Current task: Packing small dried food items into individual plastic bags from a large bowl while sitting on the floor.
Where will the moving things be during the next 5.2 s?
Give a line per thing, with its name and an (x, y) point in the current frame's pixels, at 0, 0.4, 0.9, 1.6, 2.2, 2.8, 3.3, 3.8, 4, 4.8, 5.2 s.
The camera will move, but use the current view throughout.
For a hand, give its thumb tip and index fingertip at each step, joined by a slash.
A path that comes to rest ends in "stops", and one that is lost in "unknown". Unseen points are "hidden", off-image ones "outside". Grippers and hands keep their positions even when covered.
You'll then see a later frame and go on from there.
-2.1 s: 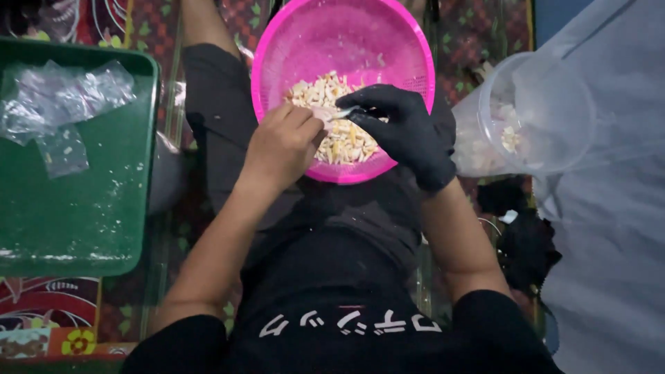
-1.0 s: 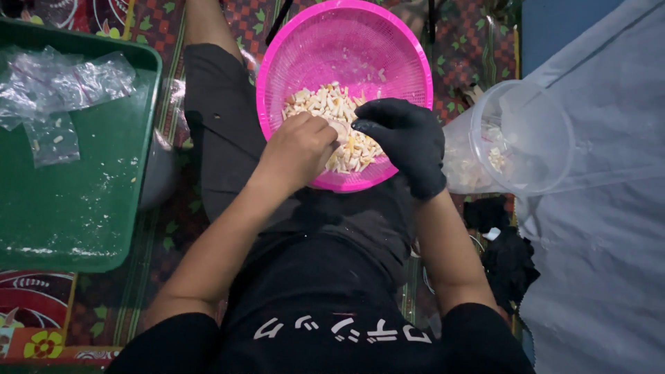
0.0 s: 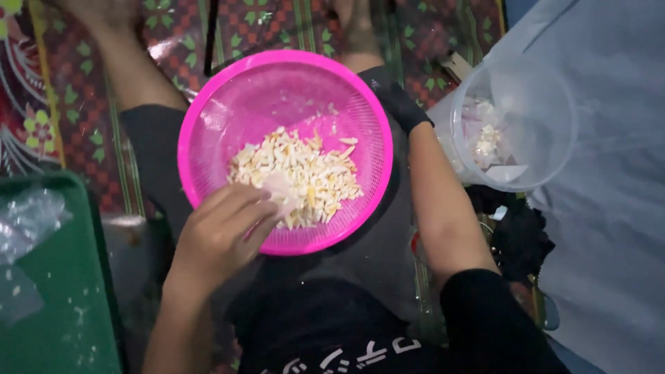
small clear plastic bag: (279, 193) (279, 166) (276, 181) (270, 209) (271, 215) (276, 214) (281, 205) (293, 207) (294, 205) (301, 214) (305, 243)
left hand: (277, 215)/(274, 208) (272, 190)/(270, 179) (272, 203)/(269, 193) (268, 223)/(267, 220) (278, 224)/(273, 226) (284, 224)/(279, 222) (286, 218)/(280, 218) (296, 213)/(285, 217) (298, 213)/(287, 214) (299, 225)/(295, 222) (311, 258)/(304, 258)
right hand: (390, 85)/(384, 85) (376, 99)/(393, 109) (373, 97)/(392, 98) (406, 29)/(414, 13) (318, 204)/(313, 160) (323, 192)/(312, 169) (320, 192)/(316, 170) (315, 205)/(294, 183) (310, 202)/(295, 188) (313, 200)/(309, 186) (313, 240)/(308, 217)

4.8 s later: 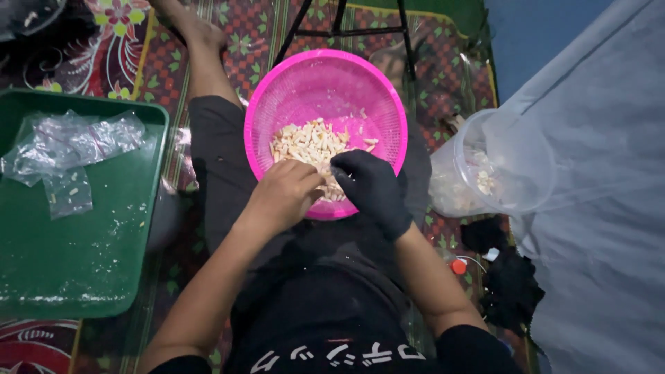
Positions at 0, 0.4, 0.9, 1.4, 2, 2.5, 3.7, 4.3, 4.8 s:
small clear plastic bag: (323, 180) (323, 198) (324, 214) (340, 217) hidden hidden hidden hidden hidden
left hand: (319, 190)/(317, 185) (328, 203)/(323, 199) (318, 219)/(318, 206) (333, 231)/(337, 213) (327, 232)/(327, 228) (334, 235)/(328, 232) (322, 235)/(326, 234) (335, 229)/(331, 225) (326, 239)/(328, 226)
right hand: (334, 175)/(334, 162) (327, 205)/(328, 186) (338, 225)/(332, 210) (353, 217)/(350, 206) (491, 187)/(518, 169) (349, 211)/(353, 206) (342, 213)/(349, 201) (343, 212)/(346, 208) (345, 210)/(353, 195)

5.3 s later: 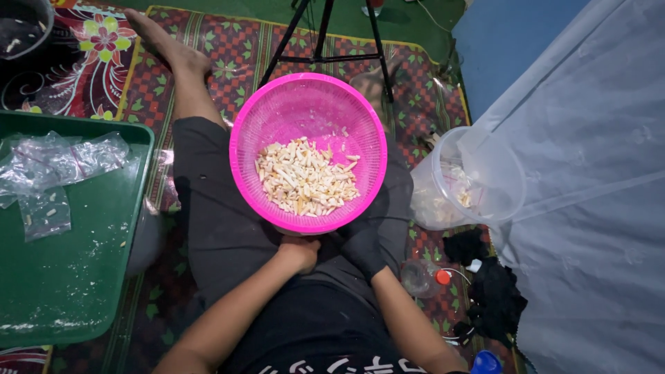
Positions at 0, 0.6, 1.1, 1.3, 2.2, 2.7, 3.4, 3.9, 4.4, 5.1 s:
left hand: (329, 237)/(314, 240) (327, 236)/(310, 237) (326, 236)/(311, 237) (324, 238)/(310, 238) (325, 242)/(314, 239) (322, 245)/(313, 241) (320, 248)/(314, 243) stops
right hand: (328, 229)/(342, 209) (324, 235)/(333, 222) (324, 234)/(335, 228) (327, 233)/(334, 225) (335, 225)/(335, 211) (328, 229)/(334, 221) (327, 232)/(334, 217) (331, 231)/(337, 217) (326, 232)/(336, 215) (327, 230)/(334, 221)

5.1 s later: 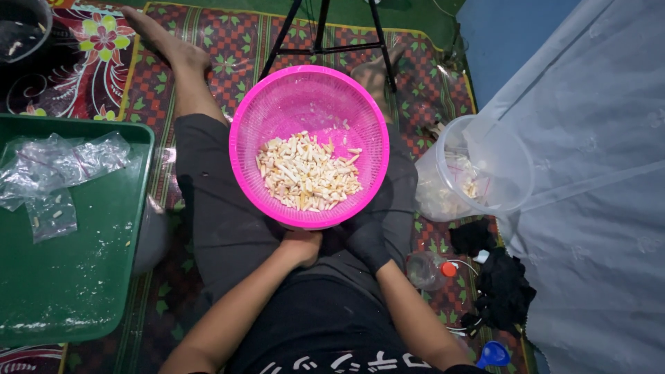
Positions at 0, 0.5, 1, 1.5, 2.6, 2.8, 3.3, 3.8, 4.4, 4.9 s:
small clear plastic bag: (52, 215) (52, 215) (52, 215) (52, 215) (52, 215) (50, 213) (235, 175) (340, 231) (335, 235) (335, 235)
left hand: (321, 247)/(321, 240) (318, 247)/(319, 241) (319, 250)/(318, 242) (316, 250)/(316, 245) (73, 260)/(65, 242) (67, 248)/(66, 242) (237, 207)/(237, 192) (317, 247)/(320, 242) stops
right hand: (330, 225)/(337, 216) (334, 226)/(341, 207) (334, 226)/(339, 213) (333, 226)/(335, 207) (338, 232)/(340, 207) (345, 249)/(341, 234) (331, 266)/(321, 259) (329, 253)/(328, 242) (330, 238)/(326, 228) (329, 240)/(326, 231)

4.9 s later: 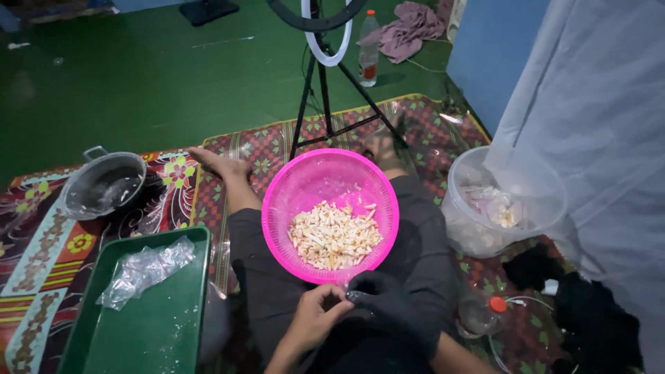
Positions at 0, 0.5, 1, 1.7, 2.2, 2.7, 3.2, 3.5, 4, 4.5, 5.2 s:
small clear plastic bag: (344, 291) (346, 287) (344, 287) (333, 295) (273, 260) (255, 254) (260, 257) (273, 251) (286, 253) (290, 253) (278, 251)
left hand: (347, 307)/(345, 305) (344, 302)/(343, 303) (349, 306)/(346, 305) (334, 316)/(338, 305) (296, 276)/(293, 273) (277, 269)/(272, 266) (280, 268)/(275, 265) (291, 260)/(287, 260) (304, 262)/(300, 252) (306, 262)/(301, 261) (294, 261)/(291, 261)
right hand: (355, 300)/(352, 291) (354, 297)/(350, 289) (348, 303)/(352, 294) (355, 306)/(354, 292) (336, 262)/(332, 241) (311, 261)/(305, 243) (322, 254)/(313, 243) (316, 247)/(307, 235) (313, 250)/(301, 237) (317, 252)/(302, 237) (327, 254)/(320, 243)

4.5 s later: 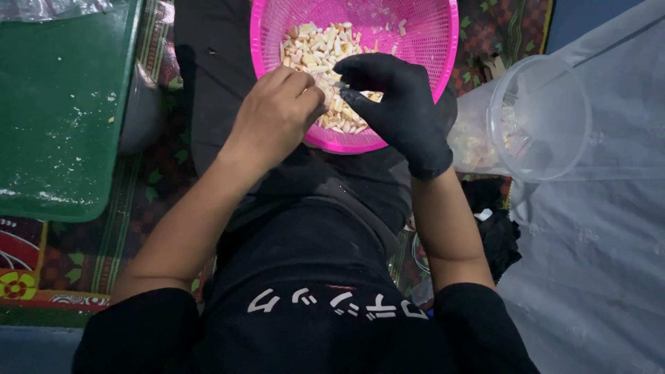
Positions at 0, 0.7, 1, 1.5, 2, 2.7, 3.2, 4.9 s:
small clear plastic bag: (324, 91) (314, 85) (314, 88) (318, 90) (328, 94) (327, 103) (326, 119) hidden
left hand: (322, 102)/(318, 98) (310, 95)/(308, 95) (311, 98)/(309, 97) (314, 101)/(312, 98) (324, 101)/(323, 99) (334, 110)/(323, 108) (322, 124)/(326, 109) (204, 90)/(189, 61)
right hand: (349, 99)/(342, 66) (348, 100)/(345, 78) (336, 118)/(335, 98) (355, 99)/(356, 79) (349, 97)/(350, 77) (327, 119)/(335, 99) (331, 122)/(336, 113) (506, 142)/(505, 136)

